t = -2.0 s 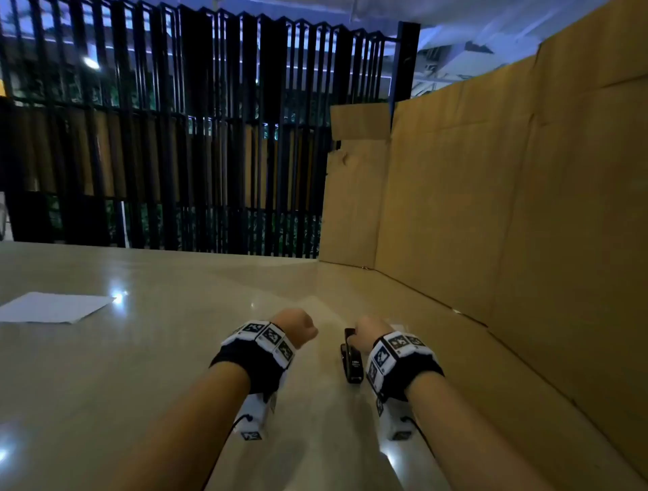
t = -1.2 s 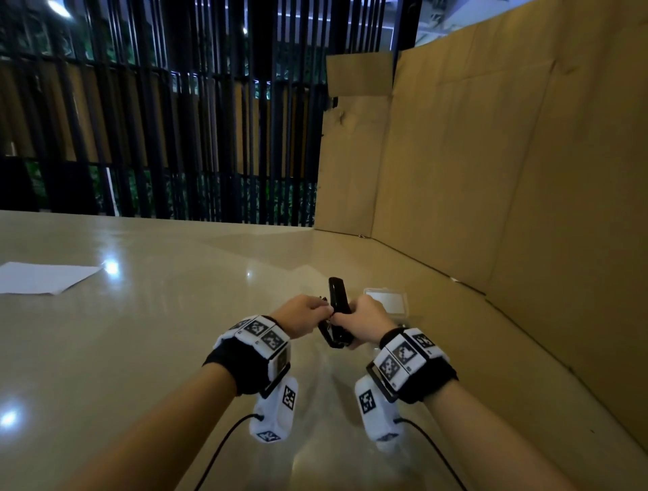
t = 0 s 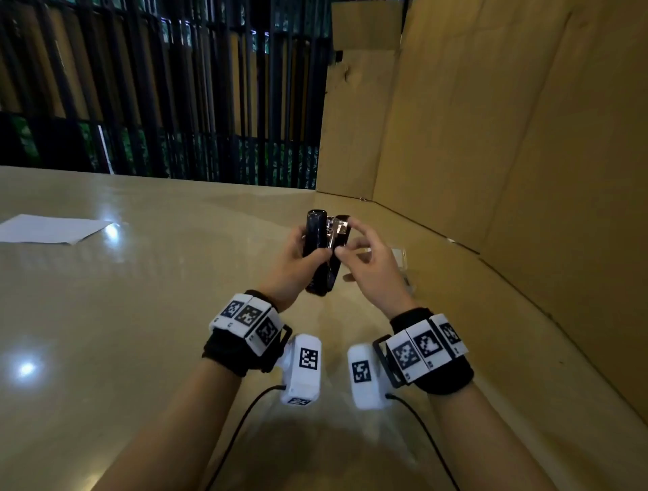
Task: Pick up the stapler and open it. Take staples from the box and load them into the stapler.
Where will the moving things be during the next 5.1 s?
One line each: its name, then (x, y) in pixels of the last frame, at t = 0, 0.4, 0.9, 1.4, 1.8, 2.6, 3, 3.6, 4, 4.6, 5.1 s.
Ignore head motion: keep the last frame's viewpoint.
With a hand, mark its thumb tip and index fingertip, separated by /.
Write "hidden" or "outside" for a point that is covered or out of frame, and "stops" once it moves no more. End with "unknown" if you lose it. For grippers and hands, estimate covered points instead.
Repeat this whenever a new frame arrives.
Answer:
black stapler: (325, 251) (330, 264) (314, 254) (320, 243) (310, 253) (275, 256) (272, 256) (272, 256) (287, 262) (292, 268) (298, 269)
strip of silver staples: hidden hidden hidden hidden hidden hidden hidden hidden (382, 248) (367, 262) (359, 260)
left hand: (330, 250)/(325, 231) (334, 244)/(334, 240) (295, 214)/(301, 215) (265, 225)/(291, 225) (297, 240)/(323, 252) (270, 248)/(285, 251) (266, 248)/(282, 250) (266, 249)/(282, 252) (284, 252)/(293, 256) (290, 258)/(301, 264) (296, 260)/(308, 265)
right hand: (336, 245)/(345, 214) (347, 243)/(349, 226) (358, 244)/(361, 231) (374, 246)/(383, 236) (362, 254)/(372, 244) (407, 268)/(400, 270) (388, 276)/(390, 278) (392, 263)/(391, 267) (383, 250)/(381, 251) (370, 262)/(368, 257) (361, 256)/(359, 253)

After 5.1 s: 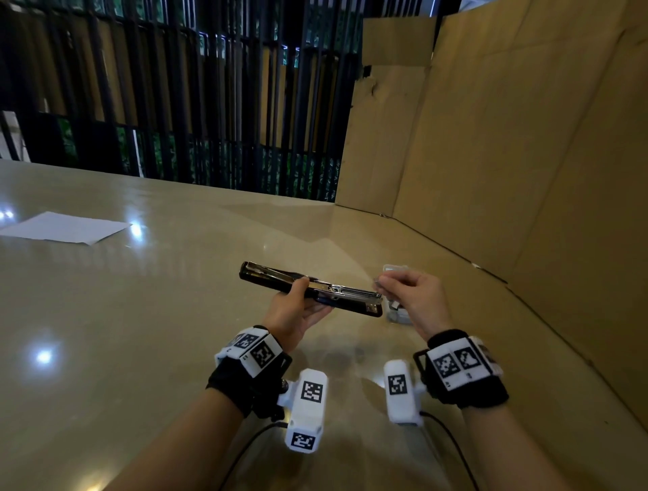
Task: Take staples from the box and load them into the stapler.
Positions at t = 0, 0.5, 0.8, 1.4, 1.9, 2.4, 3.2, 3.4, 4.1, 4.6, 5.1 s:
black stapler: (311, 289) (318, 285) (318, 282) (318, 277) (314, 273) (303, 274) (279, 264) (282, 267) (289, 272) (291, 272) (298, 277)
strip of silver staples: (377, 283) (361, 283) (361, 280) (359, 275) (348, 274) hidden hidden hidden hidden hidden hidden
left hand: (310, 278)/(321, 284) (317, 273)/(330, 281) (317, 269)/(330, 277) (317, 264)/(333, 272) (314, 261)/(330, 269) (300, 262)/(313, 268) (275, 254)/(286, 259) (278, 257)/(290, 261) (286, 261)/(297, 267) (287, 262)/(299, 267) (295, 266)/(305, 272)
right hand: (379, 279)/(377, 276) (365, 280)/(361, 273) (367, 274)/(362, 268) (367, 272)/(363, 267) (359, 282)/(349, 271) (409, 255)/(399, 255) (389, 304)/(398, 310) (391, 309)/(400, 311) (391, 303)/(399, 299) (402, 293)/(402, 299) (410, 291)/(408, 298)

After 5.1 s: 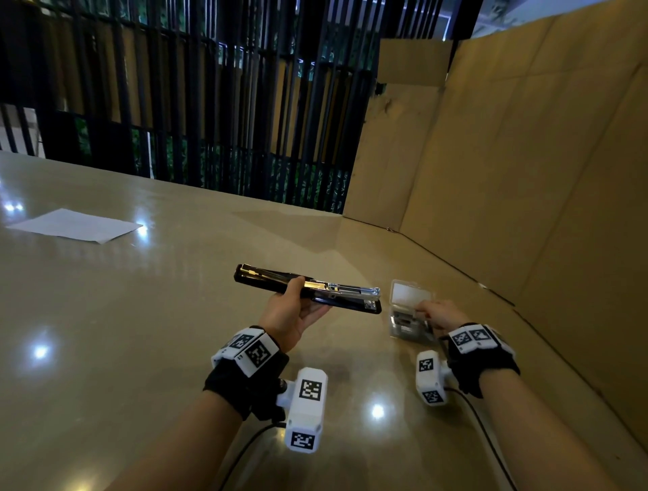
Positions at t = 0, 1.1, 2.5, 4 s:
strip of silver staples: (419, 313) (383, 292) (359, 286) (358, 287)
left hand: (305, 277)/(315, 284) (303, 280)/(314, 287) (308, 279)/(321, 285) (315, 272)/(328, 280)
right hand: (418, 309)/(416, 316) (385, 297)/(378, 288) (360, 290)/(356, 281) (369, 286)/(360, 280)

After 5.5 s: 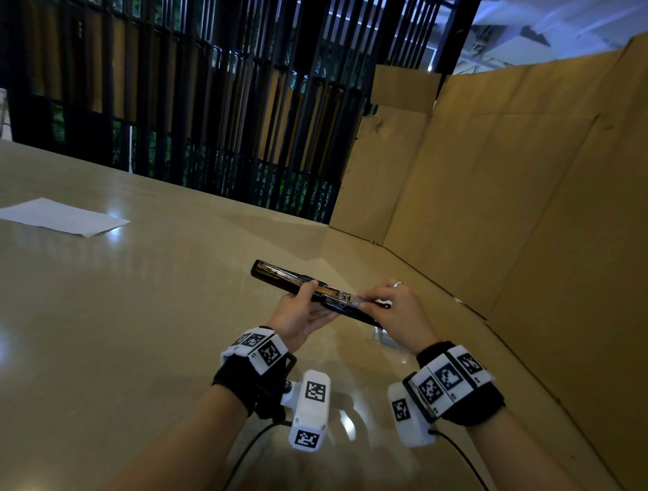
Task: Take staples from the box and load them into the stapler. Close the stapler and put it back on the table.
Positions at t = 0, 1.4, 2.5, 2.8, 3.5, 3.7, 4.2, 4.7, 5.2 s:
black stapler: (318, 294) (316, 289) (321, 306) (334, 310) (339, 305) (343, 304) (345, 298) (361, 302) (364, 304)
clear plastic staple box: (385, 334) (385, 334) (385, 334) (385, 334) (385, 334) (385, 334) (385, 334) (450, 318) (443, 314)
left hand: (317, 280)/(330, 288) (318, 278)/(330, 286) (317, 293)/(314, 298) (321, 299)/(318, 293) (321, 304)/(322, 292) (329, 306)/(329, 290) (341, 299)/(333, 297) (362, 306)/(349, 311) (365, 321)/(355, 301)
right hand: (358, 300)/(355, 289) (377, 315)/(353, 295) (357, 329)/(355, 313) (355, 325)/(355, 301) (362, 325)/(365, 286) (364, 326)/(370, 286) (401, 313)/(401, 295) (406, 338)/(402, 333) (405, 327)/(397, 327)

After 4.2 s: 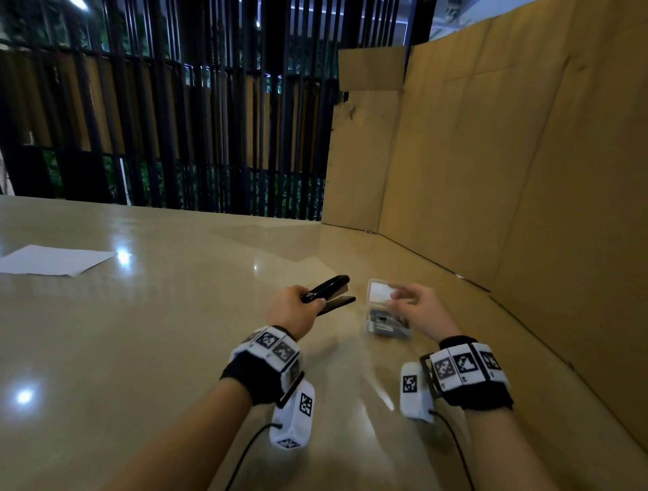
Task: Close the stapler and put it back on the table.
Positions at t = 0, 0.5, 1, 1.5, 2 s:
black stapler: (327, 295) (346, 296) (352, 297) stops
left hand: (322, 296)/(316, 296) (348, 300)/(336, 307) (354, 314)/(342, 295) (358, 314)/(342, 298) (363, 323)/(339, 299)
right hand: (386, 301)/(385, 282) (398, 325)/(395, 320) (397, 314)/(391, 314) (403, 313)/(398, 317) (402, 314)/(399, 318)

